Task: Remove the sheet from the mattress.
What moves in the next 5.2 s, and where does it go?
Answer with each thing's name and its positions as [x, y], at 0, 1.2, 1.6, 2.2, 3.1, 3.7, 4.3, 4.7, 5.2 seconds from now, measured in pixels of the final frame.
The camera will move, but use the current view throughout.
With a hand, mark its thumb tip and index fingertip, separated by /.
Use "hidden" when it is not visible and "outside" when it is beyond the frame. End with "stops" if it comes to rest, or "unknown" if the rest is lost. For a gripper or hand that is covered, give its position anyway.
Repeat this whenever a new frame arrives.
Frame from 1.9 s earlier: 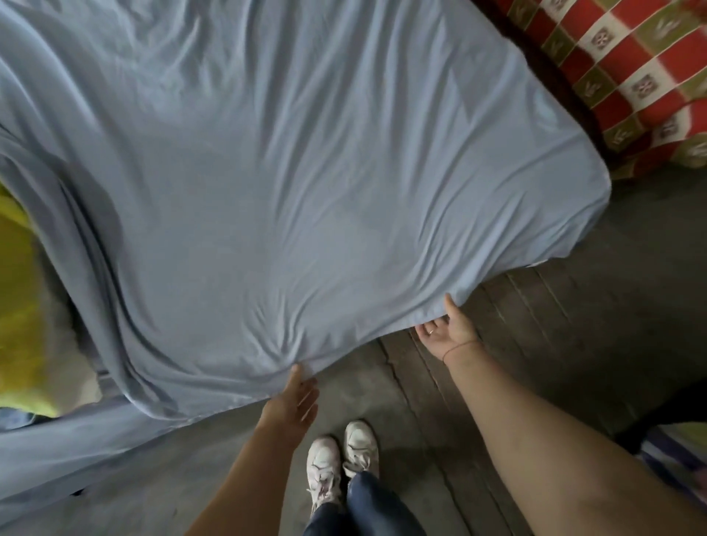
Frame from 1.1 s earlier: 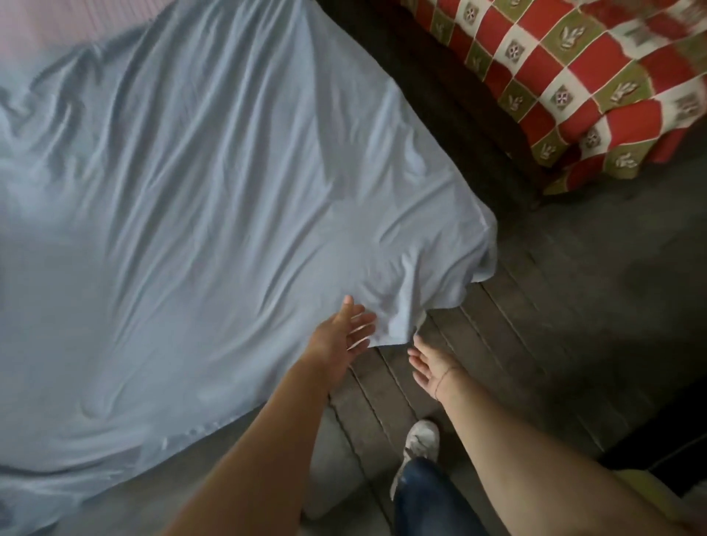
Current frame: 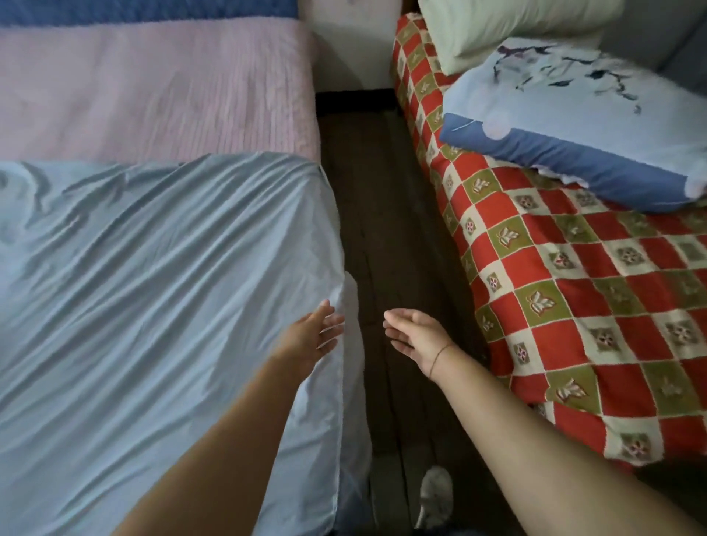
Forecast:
light blue bed sheet: [166, 320] [166, 320] [166, 320] [186, 337] [146, 333] [135, 327] [115, 359] [134, 394] [193, 427]
left hand: [328, 302]/[338, 310] [304, 161]/[312, 167] [305, 167]/[312, 170] [307, 158]/[330, 154] [308, 122]/[305, 156] [352, 165]/[347, 172] [372, 175]/[368, 184] [390, 255]/[388, 258] [402, 435]/[399, 436]
right hand: [385, 314]/[386, 313] [317, 150]/[316, 149] [302, 159]/[299, 158] [299, 151]/[298, 163] [300, 133]/[300, 159] [252, 121]/[239, 152] [205, 156]/[214, 141] [163, 231]/[165, 235] [107, 438]/[106, 447]

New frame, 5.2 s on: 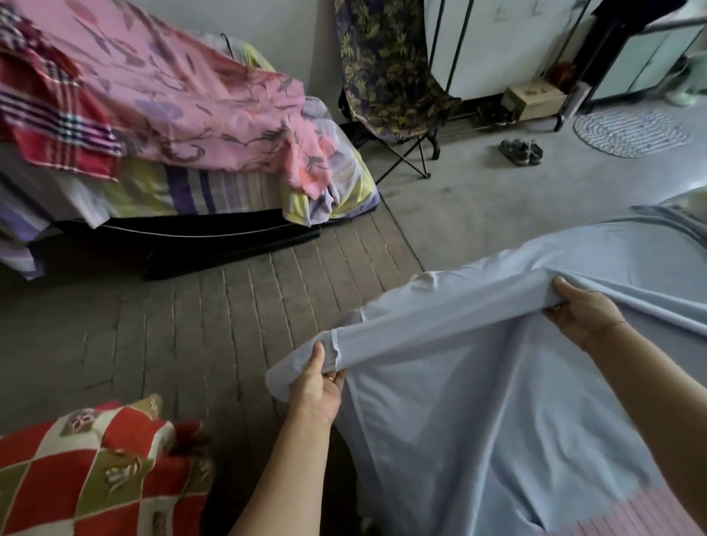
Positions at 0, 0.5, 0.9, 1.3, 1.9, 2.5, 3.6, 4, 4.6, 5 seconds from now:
light blue bed sheet: [497, 365] [452, 327] [436, 326] [442, 311] [608, 364] [608, 364] [608, 364] [608, 364] [579, 384] [566, 368]
left hand: [328, 341]/[330, 343] [310, 302]/[311, 312] [310, 309]/[312, 323] [302, 272]/[319, 276] [327, 247]/[341, 253] [402, 167]/[406, 173] [601, 161]/[601, 170] [698, 208]/[690, 221] outside [706, 267]/[705, 264]
right hand: [551, 279]/[546, 272] [460, 239]/[458, 237] [440, 255]/[432, 259] [424, 231]/[413, 243] [468, 256]/[450, 261] [511, 217]/[501, 215] [637, 232]/[631, 224] [668, 264]/[659, 251] [660, 297]/[663, 283] [643, 256]/[655, 245]

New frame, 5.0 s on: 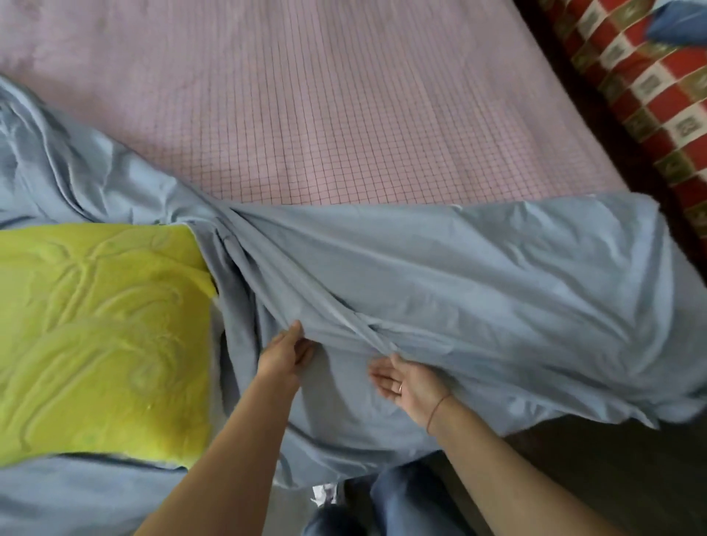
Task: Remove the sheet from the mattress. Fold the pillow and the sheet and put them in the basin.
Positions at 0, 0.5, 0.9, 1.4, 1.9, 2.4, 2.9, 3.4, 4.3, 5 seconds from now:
light blue bed sheet: [387, 304] [389, 315] [365, 312] [383, 313] [389, 312] [393, 308] [397, 314] [384, 326] [332, 323] [332, 323]
left hand: [301, 324]/[305, 326] [302, 327]/[303, 336] [285, 389]/[287, 394] [299, 352]/[308, 370] [303, 370]/[301, 383] [337, 357]/[334, 368] [353, 374]/[335, 385] [300, 423]/[292, 441] [164, 483]/[183, 503] outside
right hand: [390, 354]/[371, 364] [368, 412]/[344, 421] [399, 346]/[373, 362] [400, 442]/[399, 449] [411, 405]/[387, 436] [418, 397]/[399, 426] [408, 465]/[397, 464] [400, 478]/[391, 479] [331, 417]/[313, 434] [2, 410]/[9, 440]

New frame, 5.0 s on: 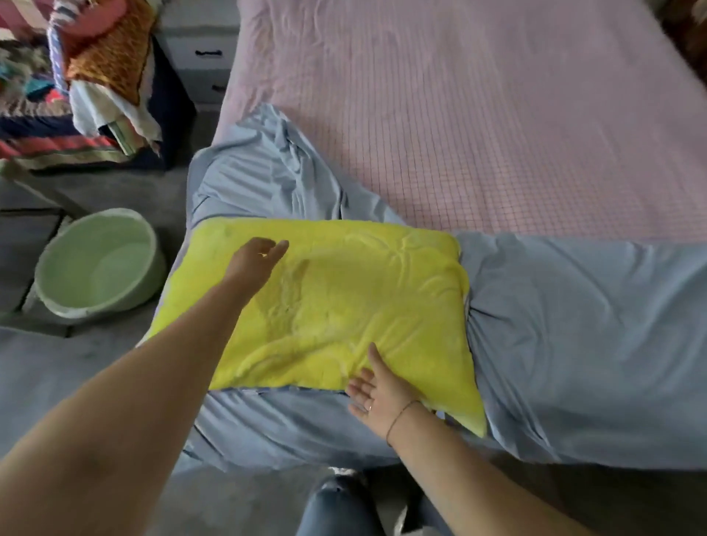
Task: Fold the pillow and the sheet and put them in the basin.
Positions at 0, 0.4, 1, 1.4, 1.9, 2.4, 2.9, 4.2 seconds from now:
yellow pillow: [326, 309] [330, 307] [317, 312] [329, 296] [581, 327] outside outside [642, 381]
blue and white checked pillow: [398, 405] [398, 405] [398, 405] [398, 405] [398, 405] hidden hidden [314, 317]
left hand: [286, 239]/[276, 245] [335, 251]/[317, 239] [331, 242]/[322, 236] [360, 218]/[353, 224] [652, 201]/[637, 209] outside outside [315, 274]/[297, 265]
right hand: [366, 346]/[348, 370] [343, 353]/[336, 374] [340, 319]/[358, 340] [375, 320]/[399, 326] outside outside outside [339, 362]/[346, 385]

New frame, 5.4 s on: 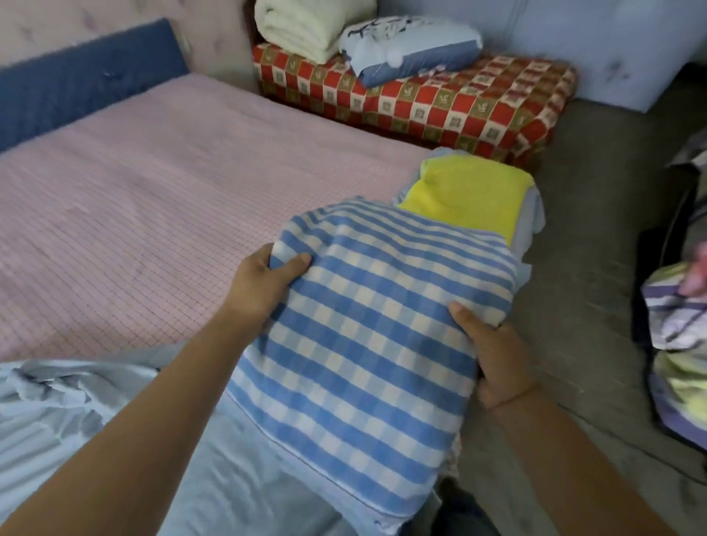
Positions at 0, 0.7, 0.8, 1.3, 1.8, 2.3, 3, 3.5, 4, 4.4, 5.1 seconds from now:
light blue bed sheet: [199, 464] [199, 464] [199, 464] [199, 464] [199, 464] [199, 464] [199, 464] [199, 464] [199, 464] [199, 464] [160, 445]
blue and white checked pillow: [376, 348] [483, 177] [474, 190] [467, 190] [437, 214] stops
left hand: [310, 251]/[304, 252] [451, 148]/[429, 147] [455, 182]/[431, 171] [450, 194]/[426, 185] [351, 278]/[331, 277] [232, 476]/[218, 465] outside outside outside outside outside
right hand: [444, 299]/[453, 293] [507, 168]/[527, 169] [490, 187]/[518, 189] [487, 191]/[514, 198] [419, 261]/[433, 271] [331, 428]/[346, 410] outside outside outside outside [41, 414]/[33, 430]

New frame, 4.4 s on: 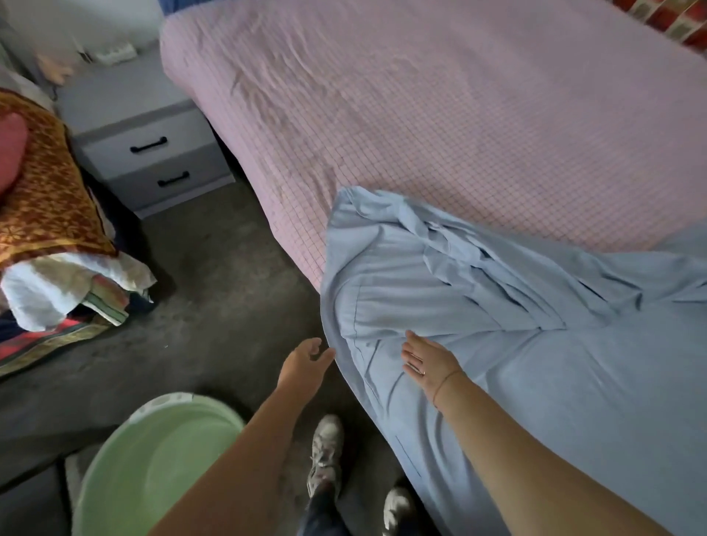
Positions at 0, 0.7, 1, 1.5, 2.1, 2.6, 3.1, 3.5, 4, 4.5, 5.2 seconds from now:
light blue bed sheet: [536, 348] [540, 360] [532, 366] [532, 378] [553, 383] [570, 367] [568, 364] [536, 363] [530, 369] [526, 367] [516, 381]
left hand: [333, 347]/[319, 339] [347, 250]/[327, 244] [350, 249]/[333, 254] [330, 249]/[320, 250] [494, 420]/[476, 414] [452, 429]/[461, 442] [410, 326]/[411, 336] outside/[530, 506] outside outside outside
right hand: [402, 333]/[401, 338] [433, 252]/[422, 263] [428, 248]/[414, 260] [436, 317]/[433, 314] [456, 451]/[447, 454] [544, 419]/[522, 417] [498, 428]/[497, 415] outside/[539, 534] outside outside outside

